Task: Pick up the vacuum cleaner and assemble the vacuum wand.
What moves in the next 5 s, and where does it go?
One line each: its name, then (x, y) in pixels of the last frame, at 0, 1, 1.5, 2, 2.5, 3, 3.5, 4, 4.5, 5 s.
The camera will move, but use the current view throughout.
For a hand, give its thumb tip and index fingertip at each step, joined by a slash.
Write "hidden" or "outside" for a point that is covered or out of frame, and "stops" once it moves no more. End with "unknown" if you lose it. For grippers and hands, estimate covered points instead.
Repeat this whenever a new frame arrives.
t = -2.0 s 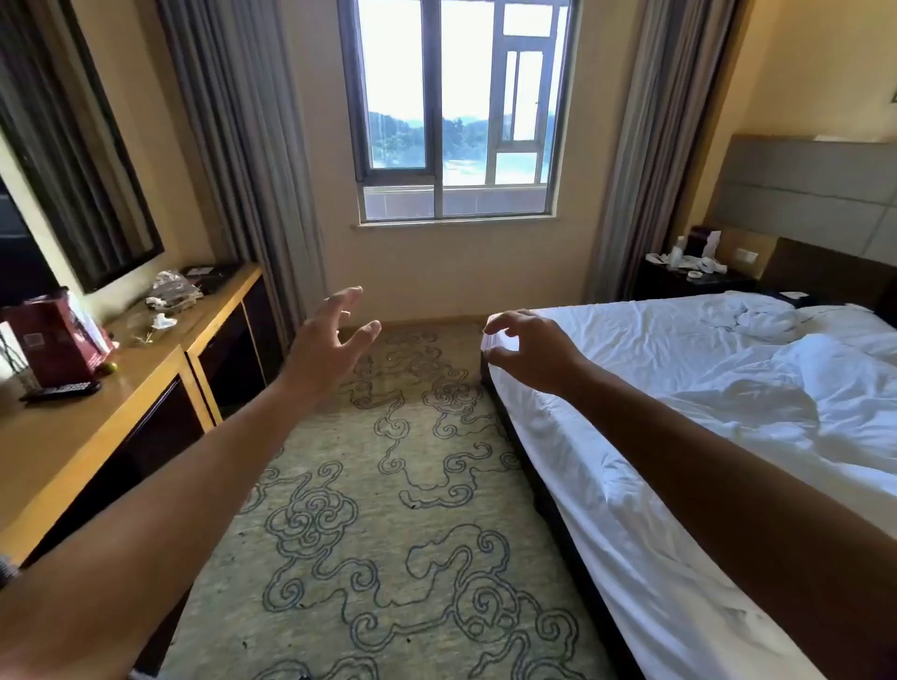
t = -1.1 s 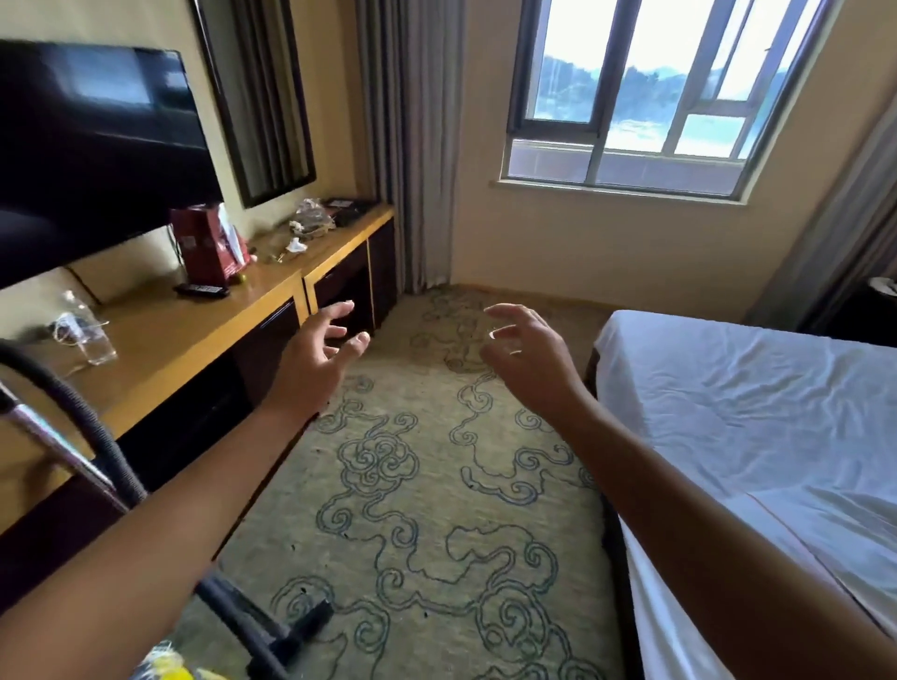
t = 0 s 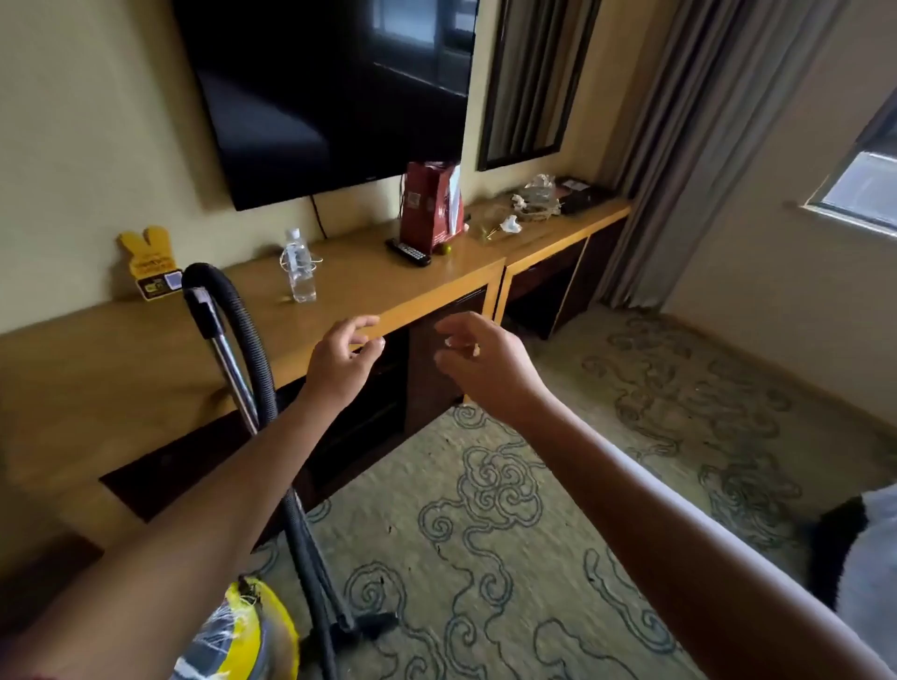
left hand: (376, 339)/(379, 322) (166, 538)/(138, 530) (121, 672)/(92, 666) outside outside outside outside outside outside (196, 511)/(173, 514)
right hand: (439, 356)/(437, 329) (245, 454)/(223, 432) (156, 536)/(140, 528) (228, 569)/(214, 567) (220, 602)/(207, 601) (226, 592)/(219, 592) (221, 609)/(211, 610) (211, 607)/(203, 608) (197, 531)/(193, 528) (240, 450)/(222, 446)

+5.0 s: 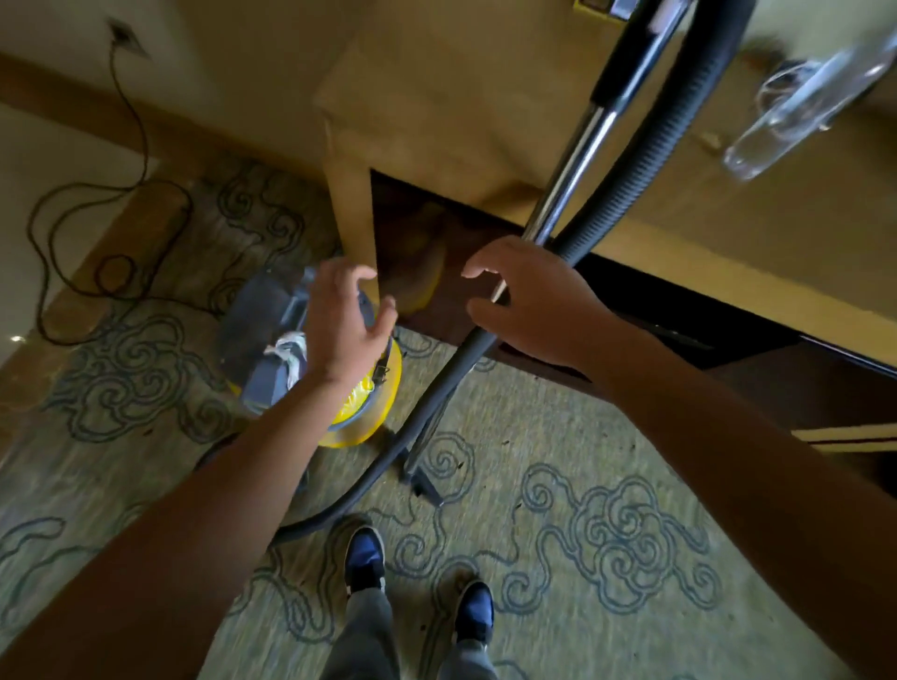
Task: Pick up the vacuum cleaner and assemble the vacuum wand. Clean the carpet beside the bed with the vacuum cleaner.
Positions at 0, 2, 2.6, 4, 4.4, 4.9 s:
metal vacuum wand with black floor head and hose: (530, 238) (790, 448) outside outside outside outside
left hand: (385, 301)/(370, 280) (865, 512)/(896, 518) outside outside outside outside
right hand: (474, 301)/(465, 271) outside outside unknown

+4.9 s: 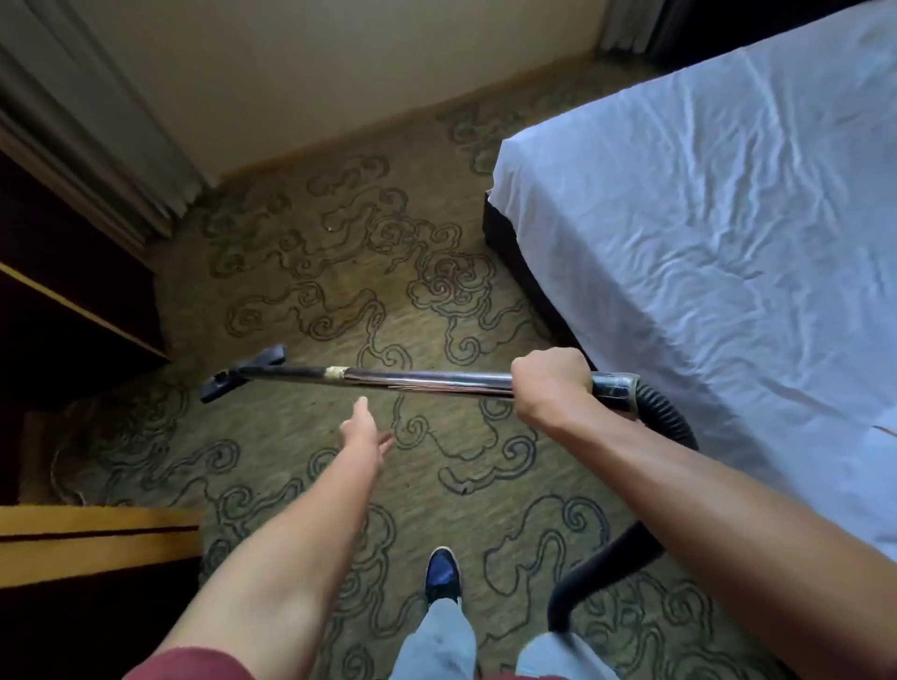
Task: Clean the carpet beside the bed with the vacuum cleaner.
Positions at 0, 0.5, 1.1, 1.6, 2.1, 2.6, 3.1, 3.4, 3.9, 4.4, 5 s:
metal vacuum wand with black floor head and hose: (399, 380) (415, 382) (449, 351) (439, 340) (459, 299) (516, 314) (533, 318) (519, 306) (494, 282) (452, 240) (399, 193)
left hand: (368, 400)/(372, 415) (412, 368)/(410, 368) (459, 344)/(458, 346) (443, 339)/(441, 340) (477, 312)/(473, 310) (526, 327)/(525, 324) (544, 331)/(543, 330) (530, 321)/(528, 319) (503, 292)/(499, 290) (467, 252)/(462, 257) (412, 206)/(409, 208)
right hand: (529, 385)/(526, 380) (530, 478)/(523, 454) (557, 448)/(549, 430) (519, 400)/(516, 391) (516, 357)/(515, 349) (562, 364)/(578, 363) (577, 353)/(595, 364) (557, 341)/(576, 351) (522, 309)/(539, 322) (467, 255)/(485, 271) (403, 204)/(418, 214)

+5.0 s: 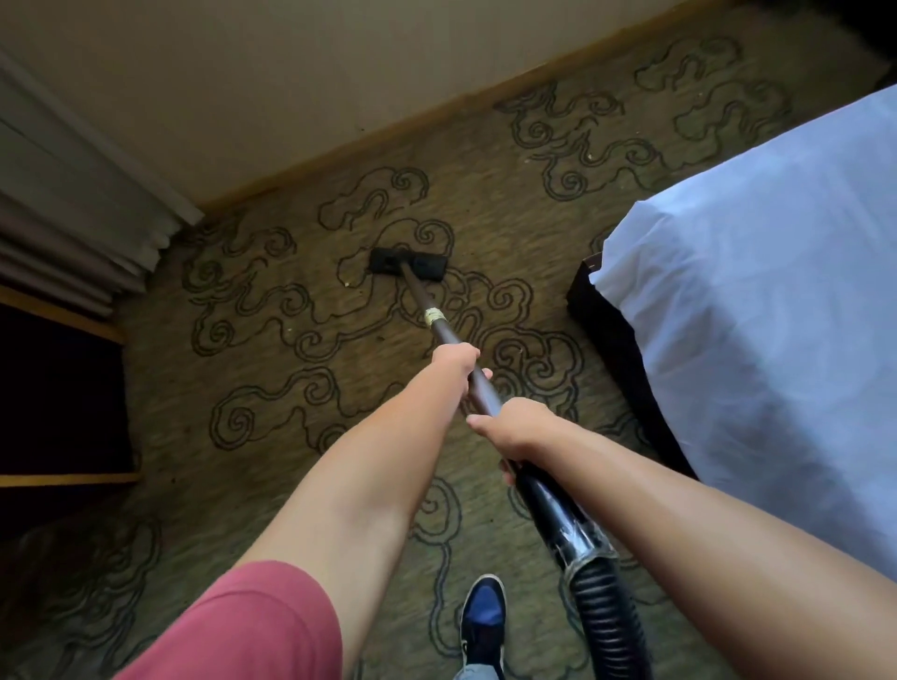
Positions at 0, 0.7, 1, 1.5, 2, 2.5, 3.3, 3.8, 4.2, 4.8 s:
metal vacuum wand with black floor head and hose: (458, 353) (474, 410) (493, 471) (592, 598) outside (757, 606) (580, 416) (494, 316) (463, 269) (469, 308)
left hand: (478, 356)/(472, 354) (493, 414)/(480, 411) (519, 472)/(504, 470) (620, 578)/(598, 566) (756, 678)/(730, 654) (756, 591)/(731, 579) (593, 424)/(582, 425) (514, 333)/(496, 333) (485, 286)/(473, 290) (509, 337)/(468, 321)
right hand: (471, 416)/(502, 438) (537, 526)/(541, 527) (576, 631)/(583, 626) outside outside outside (660, 557)/(676, 547) (540, 411)/(551, 413) (496, 344)/(506, 349) (520, 406)/(524, 407)

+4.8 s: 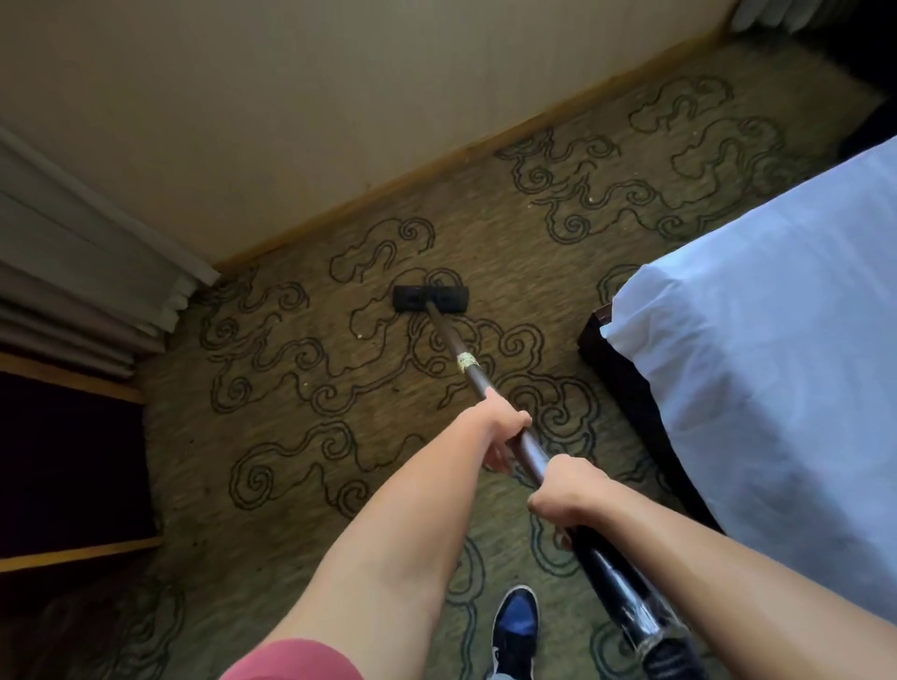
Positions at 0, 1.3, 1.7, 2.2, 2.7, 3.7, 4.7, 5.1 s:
metal vacuum wand with black floor head and hose: (489, 394) (438, 578) (320, 487) (272, 439) (225, 389) (270, 341) (399, 511) (392, 456)
left hand: (529, 418)/(487, 398) (490, 536)/(481, 539) (366, 468)/(362, 476) (316, 428)/(319, 438) (267, 382)/(269, 393) (305, 339)/(309, 346) (435, 491)/(437, 499) (424, 445)/(420, 452)
right hand: (547, 502)/(550, 500) outside (388, 622)/(402, 607) (308, 526)/(320, 514) (233, 454)/(248, 446) (289, 381)/(301, 370) (463, 665)/(475, 608) (441, 576)/(449, 540)

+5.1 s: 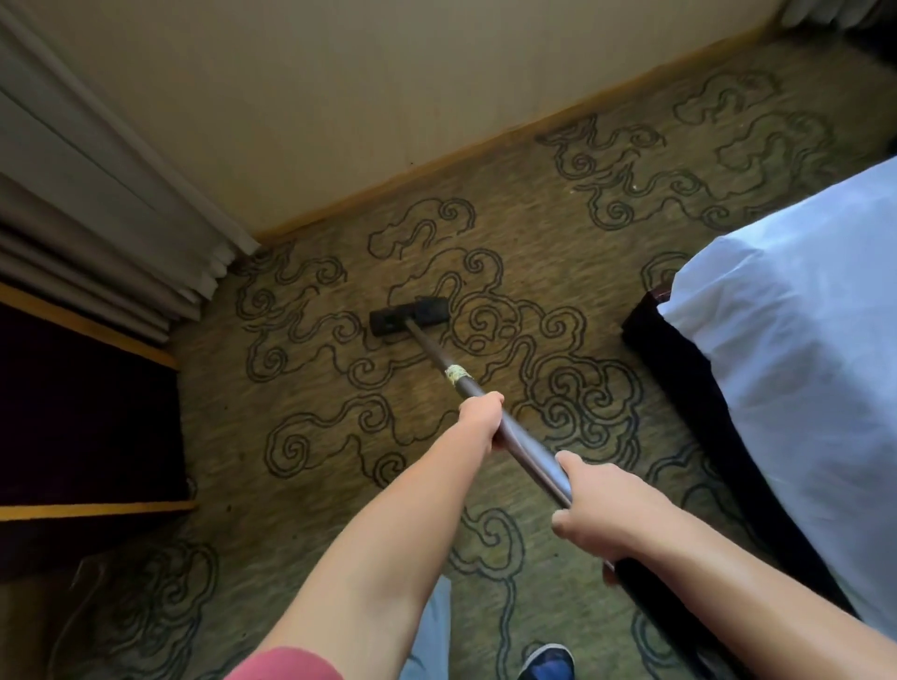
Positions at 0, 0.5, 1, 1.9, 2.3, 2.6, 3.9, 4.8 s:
metal vacuum wand with black floor head and hose: (482, 404) (445, 333) (409, 272) (429, 248) (569, 223) (614, 172) (571, 173) (546, 255)
left hand: (504, 400)/(494, 409) (466, 340)/(455, 351) (427, 284)/(424, 292) (459, 261)/(445, 281) (596, 255)/(571, 265) (625, 211)/(620, 211) (582, 209)/(569, 222) (560, 286)/(555, 296)
right hand: (560, 512)/(561, 480) (495, 398)/(502, 383) (441, 312)/(451, 306) (463, 302)/(473, 292) (615, 309)/(622, 294) (649, 239)/(645, 224) (583, 197)/(602, 176) (560, 316)/(576, 277)

